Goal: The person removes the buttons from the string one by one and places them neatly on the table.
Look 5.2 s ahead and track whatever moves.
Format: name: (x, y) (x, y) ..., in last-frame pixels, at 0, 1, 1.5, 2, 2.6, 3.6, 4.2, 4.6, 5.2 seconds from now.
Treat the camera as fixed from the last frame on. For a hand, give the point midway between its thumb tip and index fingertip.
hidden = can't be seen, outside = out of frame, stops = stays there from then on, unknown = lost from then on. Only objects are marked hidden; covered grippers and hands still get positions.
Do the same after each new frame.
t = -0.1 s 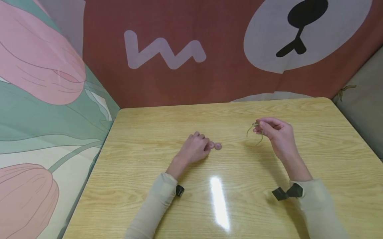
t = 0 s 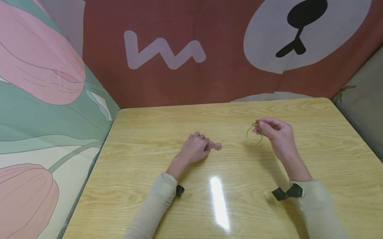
left hand: (209, 149) (222, 138) (224, 137) (227, 135) (239, 129) (252, 128) (253, 128) (251, 129) (249, 128)

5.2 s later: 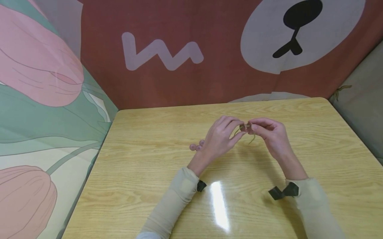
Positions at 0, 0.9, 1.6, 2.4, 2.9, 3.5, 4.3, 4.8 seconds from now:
round pinkish-brown button: (242, 127) (240, 128) (238, 128) (237, 129) (235, 129) (233, 129) stops
left hand: (246, 128) (243, 129) (242, 129) (240, 130) (239, 130) (237, 130) stops

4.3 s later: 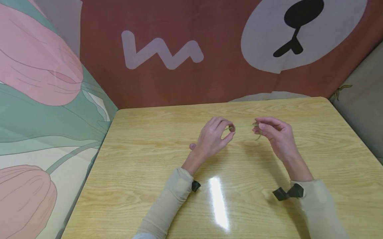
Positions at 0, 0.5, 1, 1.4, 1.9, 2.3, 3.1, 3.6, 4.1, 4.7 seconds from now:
round pinkish-brown button: (232, 128) (232, 127) (230, 125) (228, 125) (224, 125) (223, 125) (219, 127) (217, 129) (215, 132) (214, 139)
left hand: (235, 129) (235, 128) (234, 126) (231, 126) (228, 126) (227, 127) (222, 129) (220, 130) (218, 134) (218, 141)

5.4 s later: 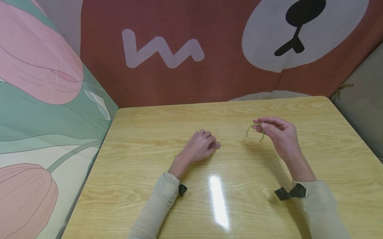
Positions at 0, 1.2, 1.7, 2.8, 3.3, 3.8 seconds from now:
left hand: (217, 146) (217, 149) (218, 149) (210, 127) (213, 126) (222, 125)

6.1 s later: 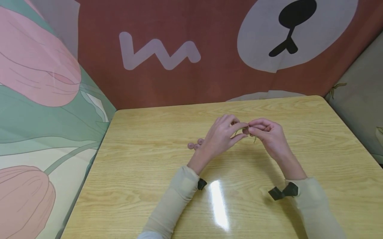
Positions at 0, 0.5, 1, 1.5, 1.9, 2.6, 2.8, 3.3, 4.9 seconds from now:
thin yellow-green string: (248, 127) (248, 126) (247, 128) (247, 128) (248, 127) (250, 126) (250, 126) (251, 124) (255, 125)
round pinkish-brown button: (245, 130) (245, 129) (243, 128) (240, 127) (236, 127) (231, 126) (230, 126) (226, 125) (208, 125)
left hand: (249, 131) (251, 130) (248, 130) (244, 130) (241, 130) (236, 129) (234, 128) (229, 128) (211, 127)
right hand: (252, 127) (252, 127) (252, 127) (253, 126) (255, 125) (258, 124) (259, 123) (262, 122) (263, 122)

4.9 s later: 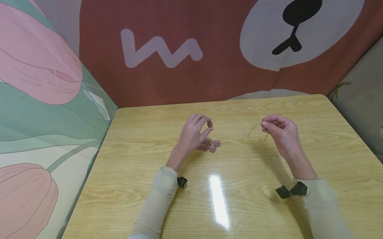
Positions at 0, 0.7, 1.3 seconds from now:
round pinkish-brown button: (210, 124) (198, 128) hidden
left hand: (213, 127) (202, 131) unknown

